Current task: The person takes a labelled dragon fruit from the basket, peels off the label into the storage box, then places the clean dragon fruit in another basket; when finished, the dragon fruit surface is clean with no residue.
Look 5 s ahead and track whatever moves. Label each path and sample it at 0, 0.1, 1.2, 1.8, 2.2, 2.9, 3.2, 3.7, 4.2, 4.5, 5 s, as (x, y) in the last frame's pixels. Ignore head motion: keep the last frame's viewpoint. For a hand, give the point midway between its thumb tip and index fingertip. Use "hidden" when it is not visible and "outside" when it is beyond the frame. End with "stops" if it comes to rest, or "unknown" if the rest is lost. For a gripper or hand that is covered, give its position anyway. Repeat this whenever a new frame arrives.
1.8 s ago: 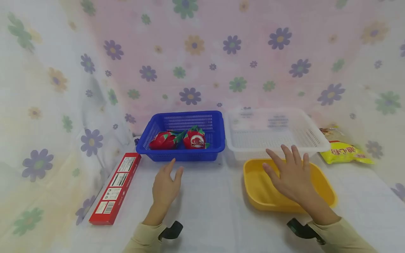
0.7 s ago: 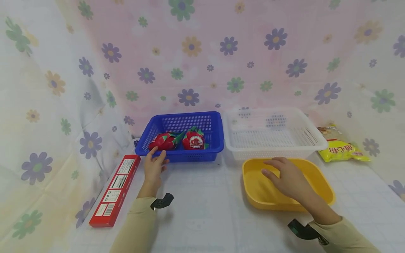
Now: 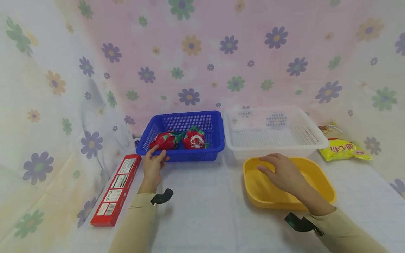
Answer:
right hand: (263, 164) (260, 163) (249, 161) (213, 137) (206, 130) (196, 133) (195, 136) stops

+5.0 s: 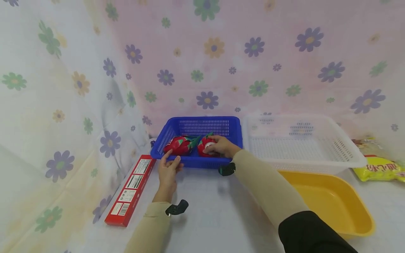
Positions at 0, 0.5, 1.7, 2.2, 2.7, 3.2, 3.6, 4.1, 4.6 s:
red dragon fruit: (207, 146) (207, 146) (228, 133) (241, 151) (243, 179) (241, 194) (236, 203) (231, 208) (230, 205)
round red and white label: (210, 146) (210, 146) (234, 133) (248, 151) (254, 181) (250, 196) (245, 206) (239, 209) (236, 204)
right hand: (210, 143) (210, 144) (232, 126) (246, 144) (250, 173) (246, 189) (240, 198) (233, 203) (231, 200)

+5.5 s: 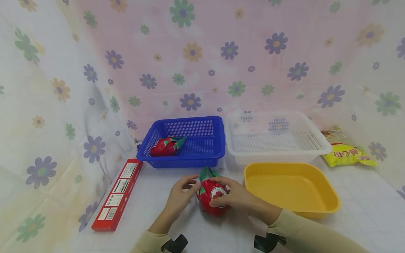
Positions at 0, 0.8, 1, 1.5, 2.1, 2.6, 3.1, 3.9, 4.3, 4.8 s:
left hand: (202, 180) (210, 182) (213, 183) (216, 184) stops
right hand: (214, 192) (213, 192) (213, 192) (215, 187) (216, 185) (218, 186) (221, 186) (220, 189) stops

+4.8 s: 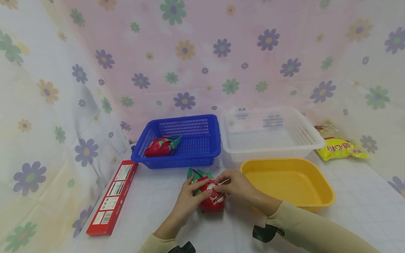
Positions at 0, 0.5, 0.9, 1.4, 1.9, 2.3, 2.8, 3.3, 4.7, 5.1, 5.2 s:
round red and white label: (216, 193) (216, 193) (216, 193) (216, 193) (217, 193) (216, 193) (216, 193) (216, 194) (220, 192) (235, 181) (243, 177)
right hand: (218, 188) (221, 188) (221, 188) (220, 188) (221, 186) (221, 186) (221, 186) (221, 188) (225, 185) (242, 175) (249, 172)

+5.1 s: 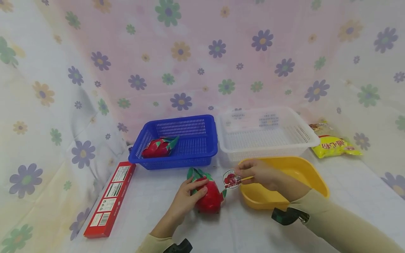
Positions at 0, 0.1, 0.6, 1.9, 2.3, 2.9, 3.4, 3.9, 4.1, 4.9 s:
red dragon fruit: (208, 194) (208, 196) (210, 202) hidden (212, 203) stops
round red and white label: (232, 179) (239, 175) (259, 170) (258, 180) (254, 181) stops
right hand: (238, 174) (245, 170) (266, 165) (268, 176) (264, 176) (265, 173) (277, 152) (294, 145) (298, 143) (297, 140)

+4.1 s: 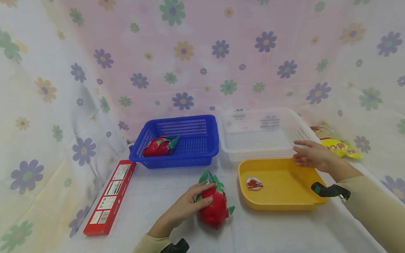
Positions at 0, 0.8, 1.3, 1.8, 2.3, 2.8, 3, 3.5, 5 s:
red dragon fruit: (213, 206) (213, 204) (213, 204) (213, 204) (214, 203) (218, 202) stops

